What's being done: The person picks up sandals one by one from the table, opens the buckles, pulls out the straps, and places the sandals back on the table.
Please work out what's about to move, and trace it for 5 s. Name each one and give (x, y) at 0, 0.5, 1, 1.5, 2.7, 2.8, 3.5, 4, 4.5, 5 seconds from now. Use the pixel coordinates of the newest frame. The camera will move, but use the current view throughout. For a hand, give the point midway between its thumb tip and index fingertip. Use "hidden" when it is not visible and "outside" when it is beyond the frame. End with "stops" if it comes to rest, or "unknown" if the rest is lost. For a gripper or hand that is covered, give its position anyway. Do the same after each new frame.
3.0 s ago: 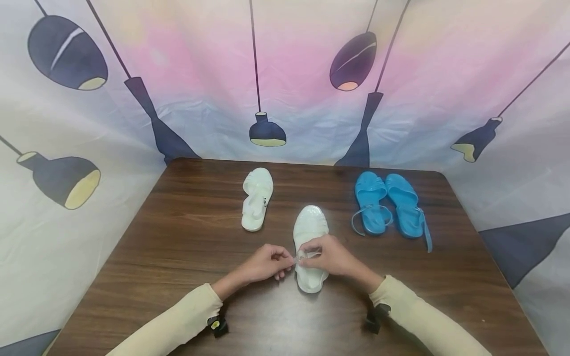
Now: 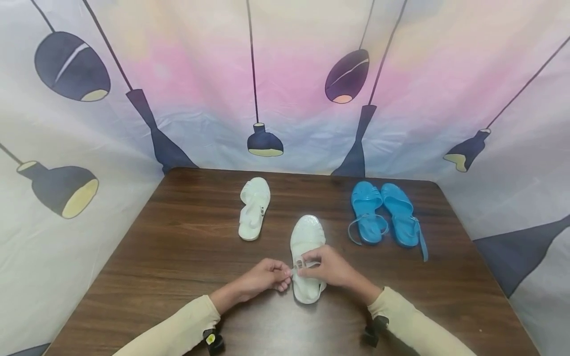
left hand: (283, 278) (283, 276) (284, 273) (282, 273) (283, 275) (283, 275) (285, 270) (286, 267) (289, 261) (279, 254)

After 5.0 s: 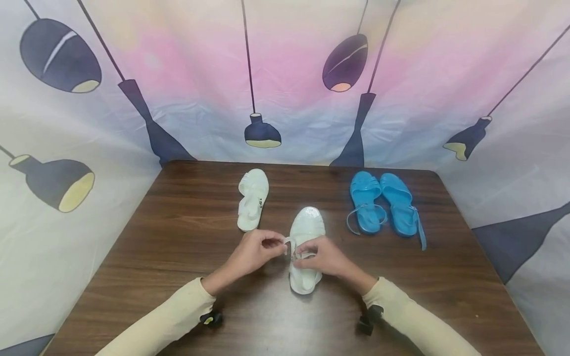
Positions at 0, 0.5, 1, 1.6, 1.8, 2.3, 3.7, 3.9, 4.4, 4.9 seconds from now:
left hand: (278, 246) (258, 262) (268, 260) (294, 256) (295, 259) (293, 260) stops
right hand: (287, 261) (288, 259) (294, 251) (297, 254) (298, 256) (299, 256) (297, 254) (301, 253) (309, 249) (295, 245)

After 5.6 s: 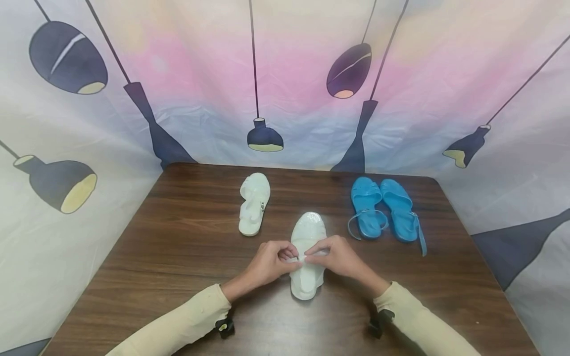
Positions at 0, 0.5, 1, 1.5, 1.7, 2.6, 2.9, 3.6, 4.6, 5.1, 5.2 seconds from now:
right hand: (298, 258) (299, 260) (299, 259) (304, 258) (307, 256) (317, 247) (306, 244) (308, 236) (310, 269) stops

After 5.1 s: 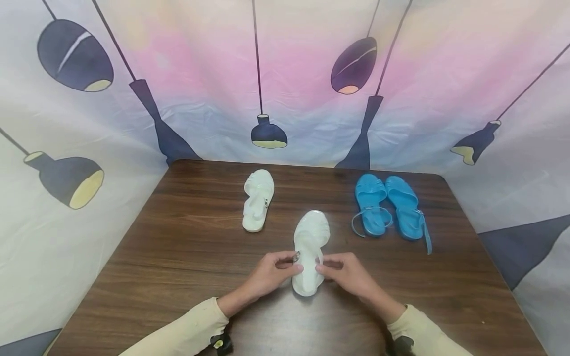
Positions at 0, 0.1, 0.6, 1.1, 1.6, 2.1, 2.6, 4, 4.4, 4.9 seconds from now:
white sandal: (310, 252) (309, 251) (307, 241) (303, 225) (300, 209) (297, 201) (296, 201) stops
left hand: (294, 261) (294, 261) (291, 251) (285, 234) (283, 214) (281, 203) (280, 202) (310, 211) (336, 200) (356, 204)
right hand: (308, 264) (309, 263) (308, 253) (304, 236) (301, 216) (299, 205) (297, 205) (340, 197) (376, 198) (378, 207)

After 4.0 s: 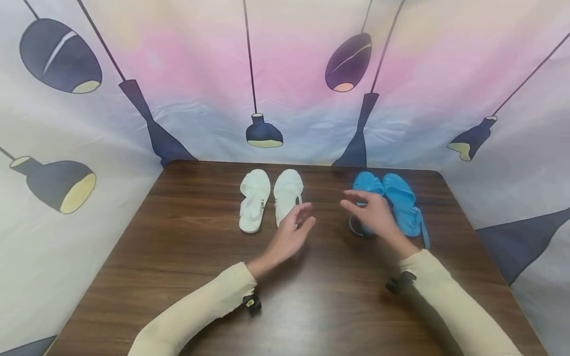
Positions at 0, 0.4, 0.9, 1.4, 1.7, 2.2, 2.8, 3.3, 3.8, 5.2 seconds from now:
blue sandal: (368, 199) (368, 199) (371, 203) (370, 204) (369, 204) (358, 210) (336, 229) (328, 241) stops
left hand: (306, 211) (332, 200) (353, 203) (360, 207) (360, 209) (348, 212) (324, 234) (317, 252) (314, 257) (305, 257)
right hand: (336, 197) (373, 197) (375, 206) (373, 208) (374, 206) (363, 209) (341, 231) (332, 249) (330, 250) (309, 254)

